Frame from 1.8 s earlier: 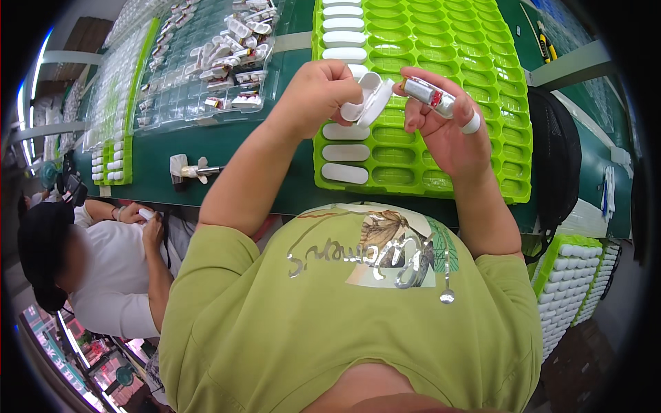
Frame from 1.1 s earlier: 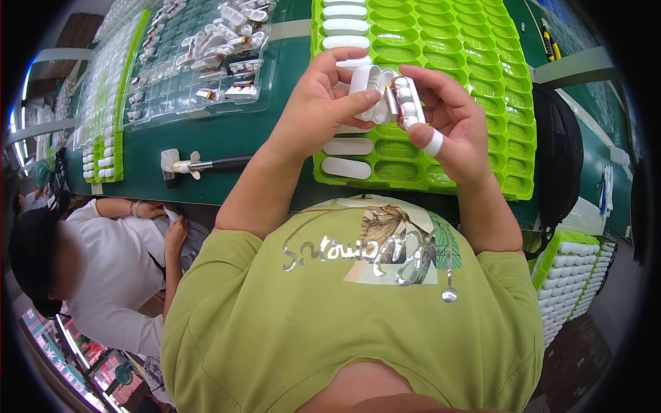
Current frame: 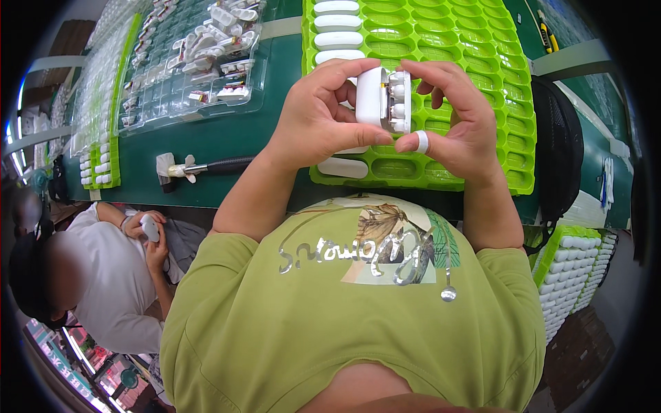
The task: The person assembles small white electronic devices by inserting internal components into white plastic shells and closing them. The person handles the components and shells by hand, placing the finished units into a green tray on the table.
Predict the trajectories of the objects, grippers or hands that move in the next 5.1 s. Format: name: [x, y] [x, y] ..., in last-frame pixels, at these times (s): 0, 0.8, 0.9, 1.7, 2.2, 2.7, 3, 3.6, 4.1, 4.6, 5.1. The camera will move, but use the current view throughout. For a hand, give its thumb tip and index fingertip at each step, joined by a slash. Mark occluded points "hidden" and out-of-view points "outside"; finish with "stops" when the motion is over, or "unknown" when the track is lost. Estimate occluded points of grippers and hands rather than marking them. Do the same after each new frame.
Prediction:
white earbud case shell with hinged lid: [371, 99] [386, 108] [384, 106] [385, 111] [388, 119] [386, 119] [388, 116] [390, 123] [387, 116] stops
white case insert with battery: [398, 101] [405, 107] [404, 106] [406, 111] [408, 117] [404, 116] [402, 113] [408, 120] [404, 113] stops
left hand: [385, 138]/[376, 66] [392, 148]/[391, 73] [392, 146]/[389, 72] [394, 152]/[390, 76] [396, 156]/[392, 83] [392, 154]/[392, 86] [398, 152]/[392, 83] [393, 158]/[393, 90] [395, 156]/[392, 84] [396, 153]/[391, 81] [390, 148]/[387, 79]
right hand: [396, 141]/[407, 69] [404, 142]/[410, 78] [402, 142]/[410, 77] [406, 155]/[408, 76] [408, 149]/[410, 80] [404, 148]/[406, 85] [404, 148]/[405, 83] [407, 151]/[406, 89] [406, 141]/[411, 82] [405, 136]/[411, 77] [407, 141]/[410, 80]

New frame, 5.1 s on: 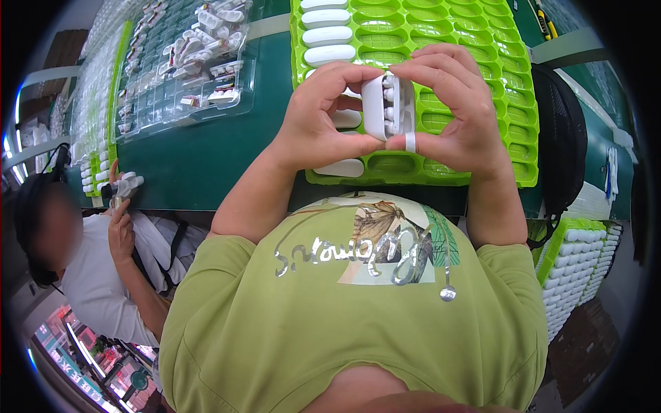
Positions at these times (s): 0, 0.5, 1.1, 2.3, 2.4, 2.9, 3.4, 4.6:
white earbud case shell with hinged lid: [375, 107] [373, 105] [369, 103] [368, 116] [367, 113] [365, 105] [375, 110] [389, 102]
white case insert with battery: [391, 105] [391, 104] [388, 101] [389, 113] [389, 111] [392, 104] [396, 108] [405, 97]
left hand: [383, 144]/[376, 73] [378, 142]/[377, 75] [375, 137]/[374, 70] [377, 149]/[378, 84] [376, 149]/[376, 82] [373, 141]/[372, 72] [382, 143]/[382, 76] [393, 138]/[391, 73]

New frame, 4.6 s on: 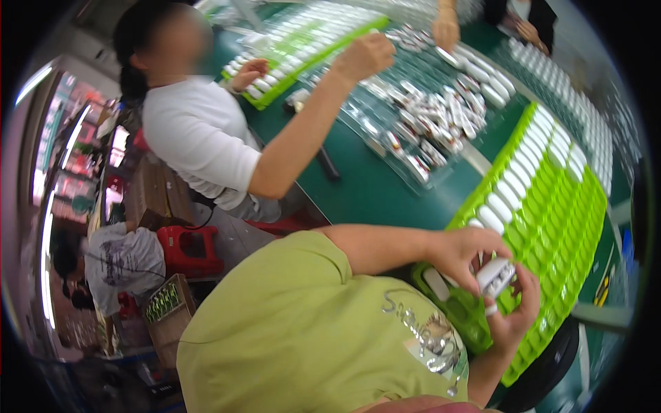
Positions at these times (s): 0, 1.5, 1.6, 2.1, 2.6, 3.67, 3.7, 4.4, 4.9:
white earbud case shell with hinged lid: [491, 275] [480, 284] [481, 280] [478, 279] [479, 279] [480, 279] [480, 280] [482, 279] [483, 276]
white case insert with battery: [501, 280] [488, 293] [490, 289] [488, 287] [489, 289] [488, 286] [487, 286] [488, 284] [489, 280]
left hand: [473, 294]/[505, 260] [462, 303]/[497, 269] [466, 302]/[498, 266] [460, 298]/[494, 266] [459, 298]/[494, 264] [464, 298]/[496, 264] [463, 299]/[496, 265] [466, 301]/[495, 263] [467, 295]/[500, 262]
right hand: [486, 297]/[515, 267] [478, 309]/[506, 279] [479, 307]/[506, 277] [474, 305]/[504, 275] [475, 308]/[504, 277] [477, 303]/[501, 271] [477, 302]/[501, 271] [476, 300]/[499, 268] [476, 298]/[504, 267]

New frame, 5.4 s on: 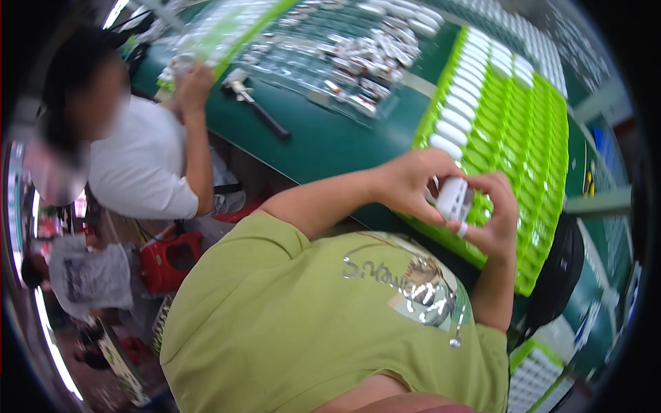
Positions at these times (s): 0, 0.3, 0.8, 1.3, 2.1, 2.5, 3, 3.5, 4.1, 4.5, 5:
white earbud case shell with hinged lid: [451, 198] [433, 194] [396, 190] [370, 176] [367, 190] [367, 188] [366, 187] [374, 193] [378, 200] [379, 198] [383, 195]
white case insert with battery: [461, 200] [442, 196] [405, 192] [377, 177] [374, 192] [375, 190] [381, 188] [383, 193] [387, 201] [385, 199] hidden
left hand: [441, 224]/[461, 182] [428, 218]/[447, 172] [390, 210]/[406, 169] [368, 196]/[375, 155] [364, 210]/[377, 172] [362, 211]/[378, 170] [365, 211]/[376, 170] [373, 217]/[385, 176] [377, 224]/[388, 184] [378, 224]/[389, 181] [376, 221]/[388, 175]
right hand: [448, 223]/[469, 183] [434, 216]/[447, 173] [399, 211]/[405, 169] [380, 198]/[378, 156] [377, 210]/[380, 172] [377, 209]/[384, 173] [380, 209]/[392, 169] [386, 213]/[392, 175] [391, 220]/[398, 183] [384, 222]/[391, 180] [385, 221]/[391, 174]

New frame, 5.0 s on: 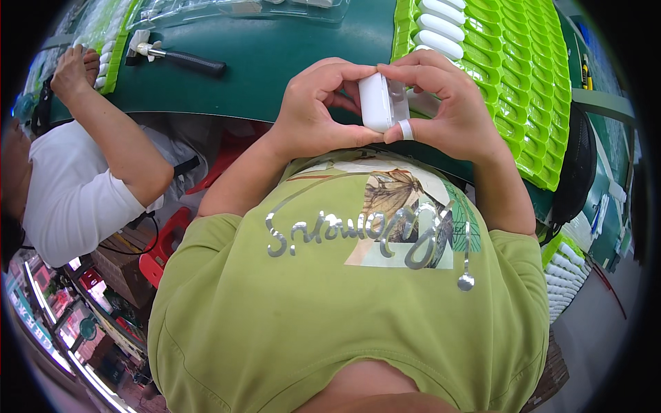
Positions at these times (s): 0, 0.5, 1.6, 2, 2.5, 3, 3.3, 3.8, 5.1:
white earbud case shell with hinged lid: [377, 102] [377, 102] hidden hidden hidden outside [479, 7] [478, 18] [492, 48]
white case insert with battery: hidden hidden hidden hidden hidden hidden [463, 9] hidden [467, 62]

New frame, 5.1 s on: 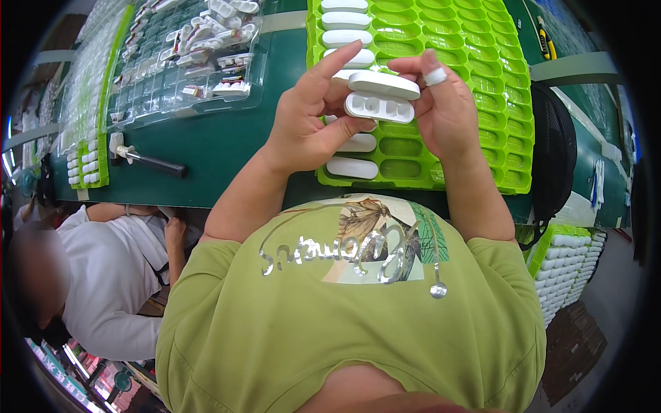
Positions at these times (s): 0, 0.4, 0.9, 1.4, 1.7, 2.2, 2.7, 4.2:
white earbud case shell with hinged lid: [381, 97] [373, 89] [372, 81] [366, 100] [366, 49] outside stops
white earbud case shell with hinged lid: [348, 57] [348, 57] [348, 57] [348, 57] [348, 57] [348, 57] [348, 57] [345, 39]
left hand: [366, 120]/[353, 44] [352, 104]/[343, 41] [374, 120]/[360, 53] [373, 124]/[359, 48] [363, 95]/[334, 38] [346, 84]/[339, 58] [385, 107]/[366, 55] [364, 73]/[342, 56]
right hand: [426, 58]/[392, 63] [387, 109]/[382, 69] [390, 99]/[384, 70] [384, 98]/[374, 81] [393, 50]/[385, 32] outside [400, 53]/[413, 63] [356, 13]/[346, 3]

